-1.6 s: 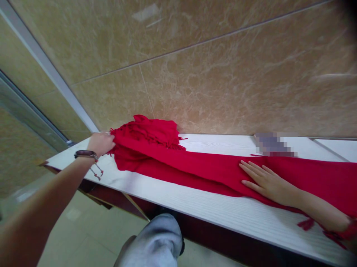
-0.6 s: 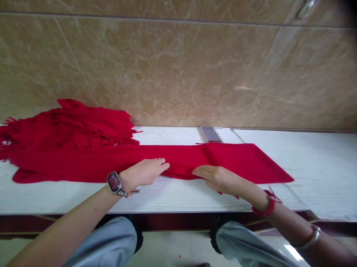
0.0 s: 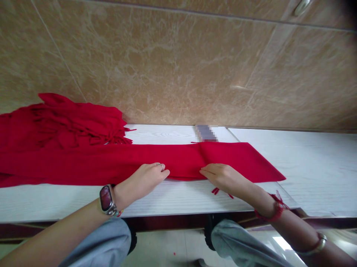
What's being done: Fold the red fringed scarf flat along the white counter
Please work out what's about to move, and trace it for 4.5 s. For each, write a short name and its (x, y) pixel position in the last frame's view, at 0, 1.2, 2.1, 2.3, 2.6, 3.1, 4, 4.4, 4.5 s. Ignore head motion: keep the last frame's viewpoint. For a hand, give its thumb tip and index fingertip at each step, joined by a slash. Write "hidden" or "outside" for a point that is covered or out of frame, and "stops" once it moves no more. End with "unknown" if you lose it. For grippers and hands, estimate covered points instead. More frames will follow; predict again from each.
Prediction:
red fringed scarf: (173, 162) (170, 163) (162, 167) (161, 167) (161, 168) (167, 168) stops
left hand: (160, 174)/(165, 177) (144, 181)/(153, 177) (130, 182)/(135, 181) (129, 183)/(135, 181) (122, 193)/(134, 188) (123, 191)/(140, 185) (114, 194)/(134, 177) (114, 204)/(125, 170) (114, 207)/(125, 171)
right hand: (207, 175)/(201, 176) (206, 180)/(195, 178) (152, 169)/(148, 156) (149, 169)/(146, 158) (148, 169)/(145, 158) (140, 150)/(138, 149) (128, 146)/(130, 146) (122, 148)/(123, 147) (122, 146)/(123, 146)

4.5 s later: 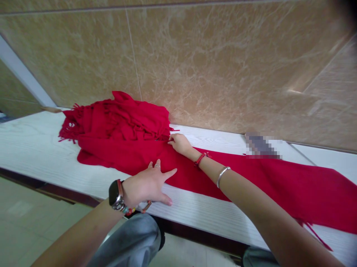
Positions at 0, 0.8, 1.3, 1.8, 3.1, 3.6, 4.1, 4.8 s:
red fringed scarf: (216, 178) (213, 171) stops
left hand: (169, 205)/(175, 170) (194, 187)/(187, 166) (211, 184)/(198, 161) (213, 188)/(200, 162) (209, 183)/(202, 162) (215, 180)/(207, 160) (220, 182)/(210, 160) (223, 171)/(214, 154)
right hand: (169, 143)/(169, 143) (198, 164)/(190, 155) (210, 172)/(201, 158) (230, 161)/(224, 149) (213, 179)/(211, 162) (220, 175)/(217, 159) (248, 171)/(247, 155) (288, 173)/(275, 163)

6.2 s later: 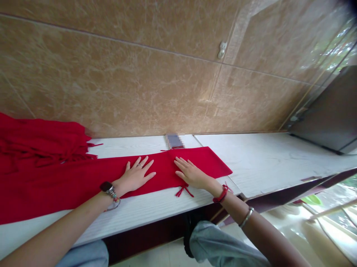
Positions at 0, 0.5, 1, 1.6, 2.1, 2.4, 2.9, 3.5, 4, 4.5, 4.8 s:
left hand: (154, 174)/(153, 161) (152, 174)/(149, 162) (120, 180)/(120, 168) (83, 185)/(81, 173) (70, 181)/(59, 177) (79, 178)/(78, 168) (94, 175)/(86, 166) (83, 173)/(82, 163) (102, 168)/(110, 162) (108, 163)/(108, 163) (110, 160)/(109, 161)
right hand: (177, 173)/(174, 161) (211, 161)/(205, 161) (128, 170)/(131, 159) (126, 173)/(127, 162) (122, 177)/(122, 167) (121, 178)/(122, 167) (121, 176)/(124, 165) (124, 175)/(125, 165) (106, 203)/(106, 199) (89, 209)/(84, 207) (92, 202)/(93, 207)

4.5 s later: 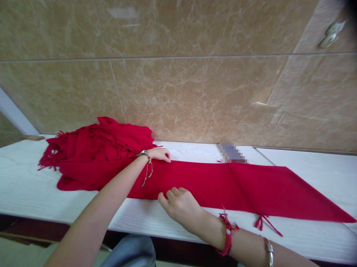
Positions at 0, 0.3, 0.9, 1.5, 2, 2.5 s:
red fringed scarf: (196, 183) (196, 184) (215, 157) (234, 181) (230, 186) (227, 179)
left hand: (169, 162)/(169, 162) (172, 160)/(171, 160) (230, 128)/(226, 129) (289, 151)/(284, 153) (282, 160)/(277, 158) (242, 197)/(244, 186)
right hand: (166, 201)/(162, 198) (168, 197)/(169, 201) (281, 167)/(272, 177) outside/(351, 205) (352, 209)/(336, 206) (340, 206)/(313, 195)

